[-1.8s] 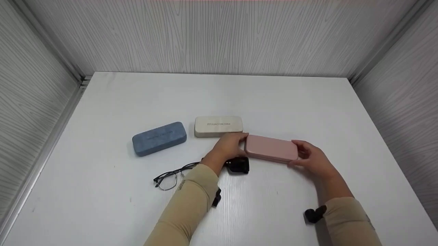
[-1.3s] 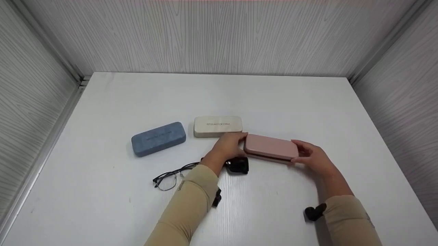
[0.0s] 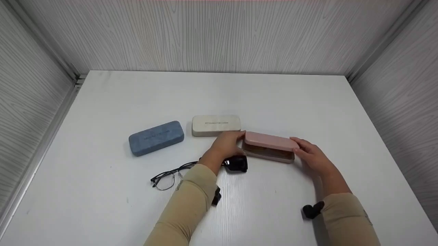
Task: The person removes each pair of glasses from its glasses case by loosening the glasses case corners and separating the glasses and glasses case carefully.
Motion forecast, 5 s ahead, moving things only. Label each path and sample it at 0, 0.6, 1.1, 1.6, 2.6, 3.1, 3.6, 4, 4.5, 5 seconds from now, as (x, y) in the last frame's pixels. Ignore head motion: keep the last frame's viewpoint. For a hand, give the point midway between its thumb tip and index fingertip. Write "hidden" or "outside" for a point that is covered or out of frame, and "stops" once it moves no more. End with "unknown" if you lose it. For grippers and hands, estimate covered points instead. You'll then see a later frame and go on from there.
right hand: (288, 140) (288, 135) (291, 132) (285, 133) (283, 136) (271, 141) stops

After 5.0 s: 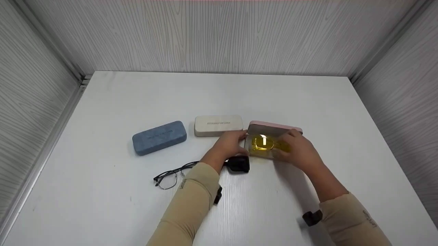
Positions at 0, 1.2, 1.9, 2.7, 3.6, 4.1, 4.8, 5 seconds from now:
yellow sunglasses: (273, 144) (274, 149) (272, 164) stops
right hand: (272, 144) (279, 148) (275, 161) (271, 162) (290, 134) (300, 120) (292, 130) (291, 129)

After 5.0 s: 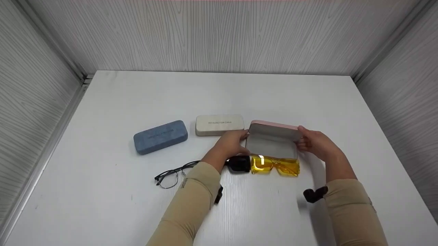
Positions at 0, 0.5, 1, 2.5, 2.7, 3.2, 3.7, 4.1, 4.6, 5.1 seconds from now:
right hand: (293, 129) (292, 127) (291, 133) (289, 143) (288, 143) (288, 144) (289, 143) (290, 143) (288, 143) (292, 139)

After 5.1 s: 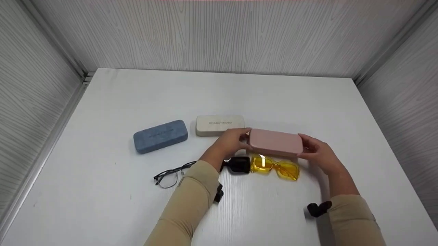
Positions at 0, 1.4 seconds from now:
pink glasses case: (276, 142) (277, 129)
left hand: (250, 135) (253, 125)
right hand: (293, 140) (294, 128)

